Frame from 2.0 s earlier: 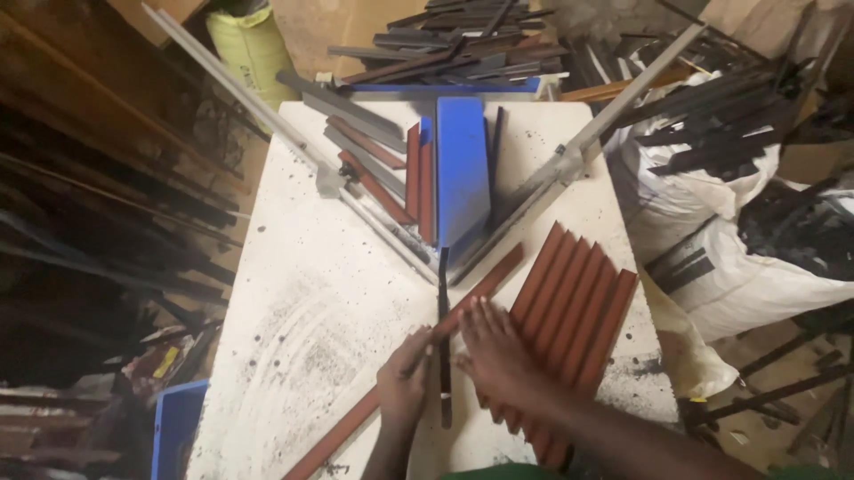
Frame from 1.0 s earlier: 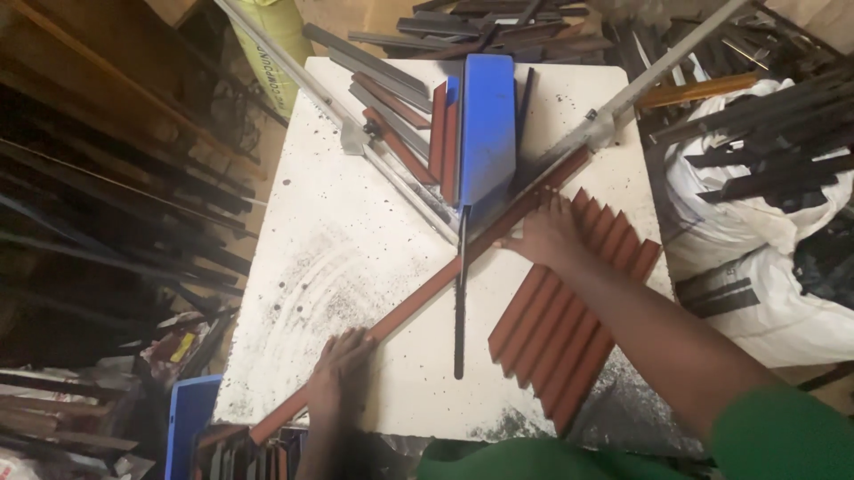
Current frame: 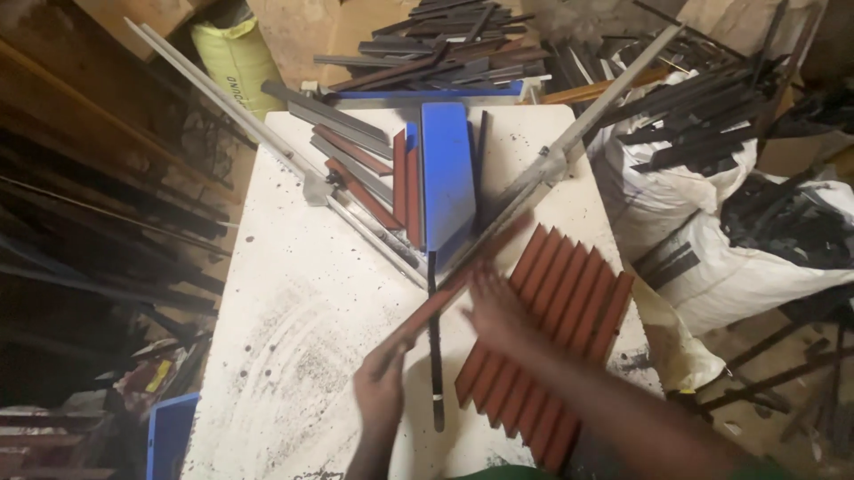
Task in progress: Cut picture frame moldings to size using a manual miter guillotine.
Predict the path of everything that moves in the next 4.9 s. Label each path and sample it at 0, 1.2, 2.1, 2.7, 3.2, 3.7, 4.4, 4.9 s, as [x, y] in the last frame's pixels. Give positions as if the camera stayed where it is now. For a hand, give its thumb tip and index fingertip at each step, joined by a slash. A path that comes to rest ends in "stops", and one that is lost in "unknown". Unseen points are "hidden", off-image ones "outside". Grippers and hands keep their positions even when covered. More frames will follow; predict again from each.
red-brown frame molding: [451, 291] [471, 248] [412, 306] [339, 302] [344, 295] [326, 296] [177, 462] [177, 462]
red-brown frame molding: [494, 327] [494, 327] [494, 327] [494, 327] [494, 327] [493, 325] [383, 316] [367, 275]
left hand: [402, 348]/[404, 337] [306, 388]/[302, 369] [386, 399]/[386, 385] [367, 273]/[357, 243] [393, 286]/[355, 233] [384, 280]/[353, 235] [410, 327]/[380, 303] [393, 296]/[367, 249]
right hand: [461, 308]/[474, 274] [469, 269]/[492, 236] [498, 295]/[499, 279] unknown

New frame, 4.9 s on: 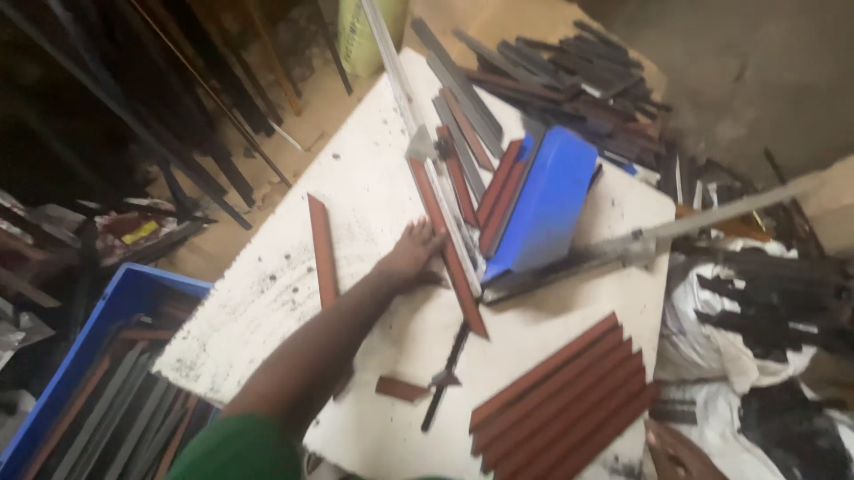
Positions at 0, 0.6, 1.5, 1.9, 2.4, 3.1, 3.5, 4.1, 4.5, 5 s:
red-brown frame molding: [447, 247] [441, 224] [256, 319] stops
red-brown frame molding: [543, 369] [543, 369] [434, 307] [448, 271] [447, 229] [332, 328] [277, 311] stops
red-brown frame molding: [548, 385] [548, 385] [548, 385] [548, 385] [548, 385] [554, 405] [433, 318] [445, 273] [438, 240] [380, 280]
red-brown frame molding: [556, 399] [556, 399] [556, 399] [556, 399] [556, 399] [556, 399] [556, 399] [556, 399] [556, 399] [532, 427]
left hand: [449, 278]/[448, 228] [451, 267]/[442, 209] [442, 327]/[426, 291] [431, 276]/[439, 243] [449, 266]/[440, 205] [359, 352]/[355, 309] [409, 359]/[401, 321] [439, 295]/[440, 244] [444, 279]/[433, 215] [405, 301]/[394, 261]
right hand: [655, 438]/[656, 426] [594, 342]/[589, 321] [507, 394]/[508, 379] [632, 457]/[636, 449] [653, 478]/[657, 465] [613, 364]/[601, 355] [515, 394]/[510, 374] unknown

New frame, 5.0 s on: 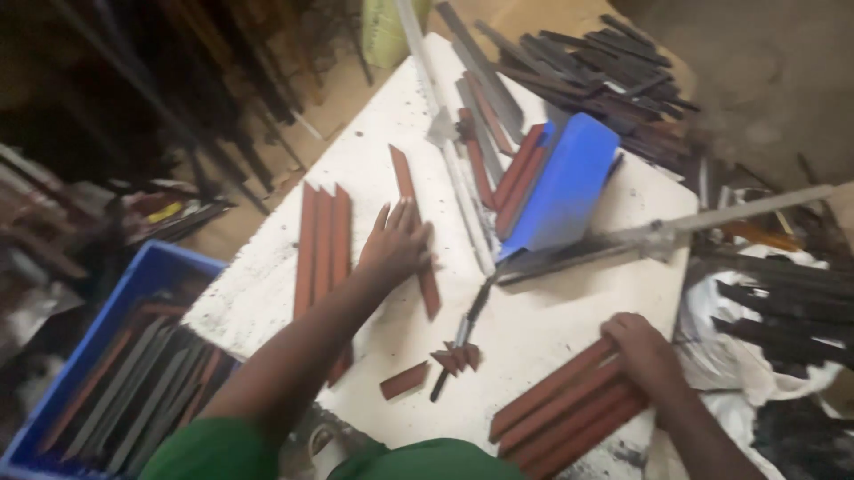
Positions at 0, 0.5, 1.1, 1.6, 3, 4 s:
red-brown frame molding: [415, 233] [333, 239] stops
red-brown frame molding: [554, 387] [439, 298] [455, 235] [453, 192] [340, 232] [340, 232]
red-brown frame molding: [567, 404] [567, 404] [567, 404] [567, 404] [448, 237] [406, 221]
red-brown frame molding: [576, 421] [576, 421] [576, 421] [576, 421] [576, 421] [559, 406]
left hand: [434, 262]/[425, 224] [427, 330]/[419, 294] [446, 245]/[453, 214] [458, 236]/[450, 178] [455, 252]/[454, 217] [427, 255]/[420, 216]
right hand: [620, 345]/[605, 333] [522, 360]/[523, 336] [626, 431]/[635, 413] [626, 385]/[630, 368] [637, 443]/[647, 422] [634, 370]/[622, 358]

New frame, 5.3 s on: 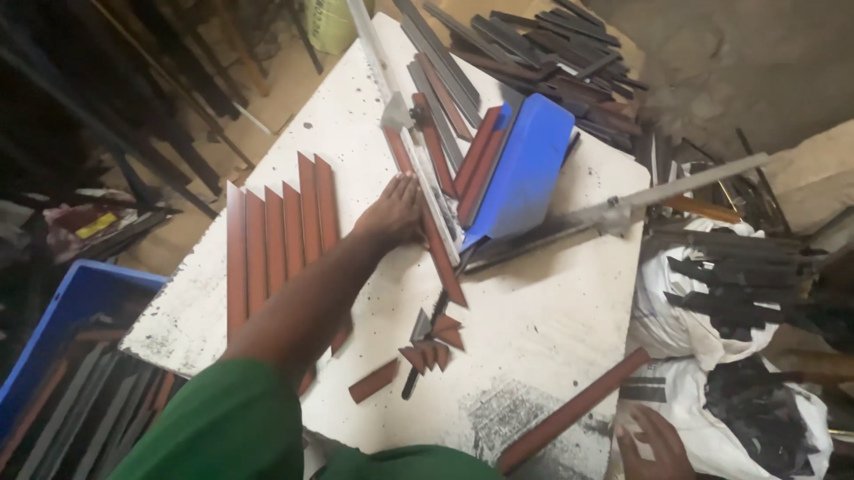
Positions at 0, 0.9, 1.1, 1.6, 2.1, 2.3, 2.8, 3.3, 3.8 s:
red-brown frame molding: [236, 267] [236, 267] [236, 267] [236, 267] [236, 267] [236, 267] [236, 267] [236, 267] outside
red-brown frame molding: [256, 264] [256, 264] [256, 264] [256, 264] [256, 264] [256, 264] [256, 264] [256, 264] outside
red-brown frame molding: [276, 259] [276, 259] [276, 259] [276, 259] [276, 259] [276, 259] [276, 259] [276, 259] outside
red-brown frame molding: [295, 251] [295, 251] [295, 251] [295, 251] [295, 251] [295, 251] [295, 251] [295, 251] outside
red-brown frame molding: [311, 233] [311, 233] [311, 233] [311, 233] [311, 233] [311, 233] [311, 233] [311, 233] outside
red-brown frame molding: [328, 227] [328, 227] [328, 227] [328, 227] [328, 227] [328, 227] [328, 227] [328, 227] outside
red-brown frame molding: [426, 220] [345, 267] [331, 250] [331, 250] [331, 250] [331, 250] [331, 250] [331, 250] [31, 474]
red-brown frame molding: [574, 411] [533, 352] [429, 304] [420, 251] [416, 231] [421, 227] [282, 284] [176, 328] outside
left hand: [429, 250]/[419, 182] [367, 302]/[360, 257] [410, 320]/[402, 279] [414, 249]/[422, 226] [430, 261]/[418, 197] [432, 255]/[421, 195] [350, 299]/[341, 259] [57, 346]/[79, 341] outside/[43, 459]
right hand: [621, 438]/[618, 425] [595, 384]/[596, 359] [498, 365]/[507, 334] [599, 435]/[612, 415] [640, 451]/[671, 434] [647, 449]/[676, 428] [523, 392]/[531, 367] [218, 300]/[248, 271] outside/[65, 477]

